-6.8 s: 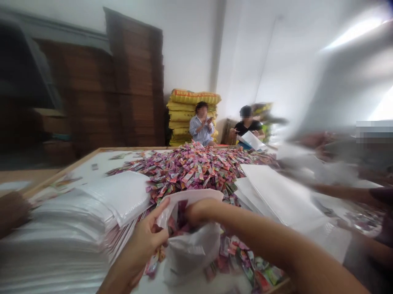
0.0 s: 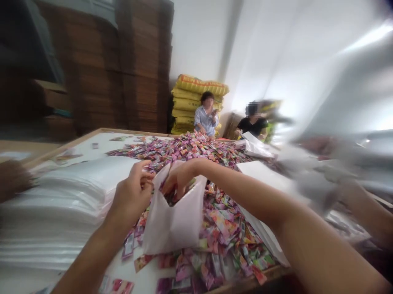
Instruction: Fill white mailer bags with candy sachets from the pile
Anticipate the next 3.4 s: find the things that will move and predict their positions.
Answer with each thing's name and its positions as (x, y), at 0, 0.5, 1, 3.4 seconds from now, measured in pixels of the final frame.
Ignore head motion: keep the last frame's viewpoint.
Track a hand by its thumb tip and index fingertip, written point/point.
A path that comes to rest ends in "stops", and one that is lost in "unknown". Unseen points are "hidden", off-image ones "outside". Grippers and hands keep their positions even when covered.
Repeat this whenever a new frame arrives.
white mailer bag: (175, 216) (173, 211) (173, 201) (170, 215)
left hand: (158, 185)/(157, 166) (168, 170)/(164, 175) (162, 180)/(161, 180) (162, 185)/(166, 166)
right hand: (170, 182)/(169, 181) (239, 253)/(227, 217) (214, 187)/(214, 175) (184, 187)/(176, 185)

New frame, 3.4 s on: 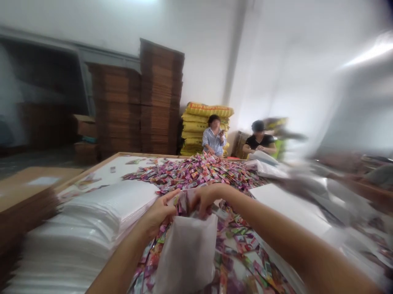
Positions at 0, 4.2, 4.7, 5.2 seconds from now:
right hand: (201, 216)/(192, 213) (204, 184)/(208, 177) outside/(227, 254) (200, 209)/(203, 204)

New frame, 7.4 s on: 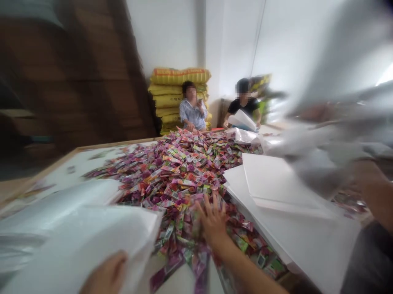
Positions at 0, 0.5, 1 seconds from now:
white mailer bag: (98, 249) (114, 269) (131, 290)
right hand: (207, 229)/(198, 203) (198, 204)/(199, 188) unknown

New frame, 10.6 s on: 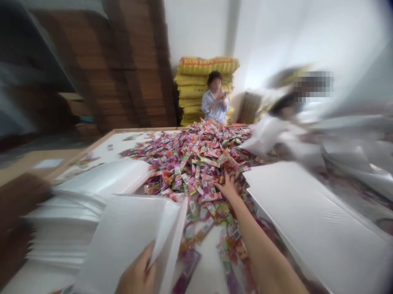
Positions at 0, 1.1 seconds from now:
white mailer bag: (135, 243) (143, 240)
left hand: (150, 260)/(157, 248) (166, 246)/(170, 234)

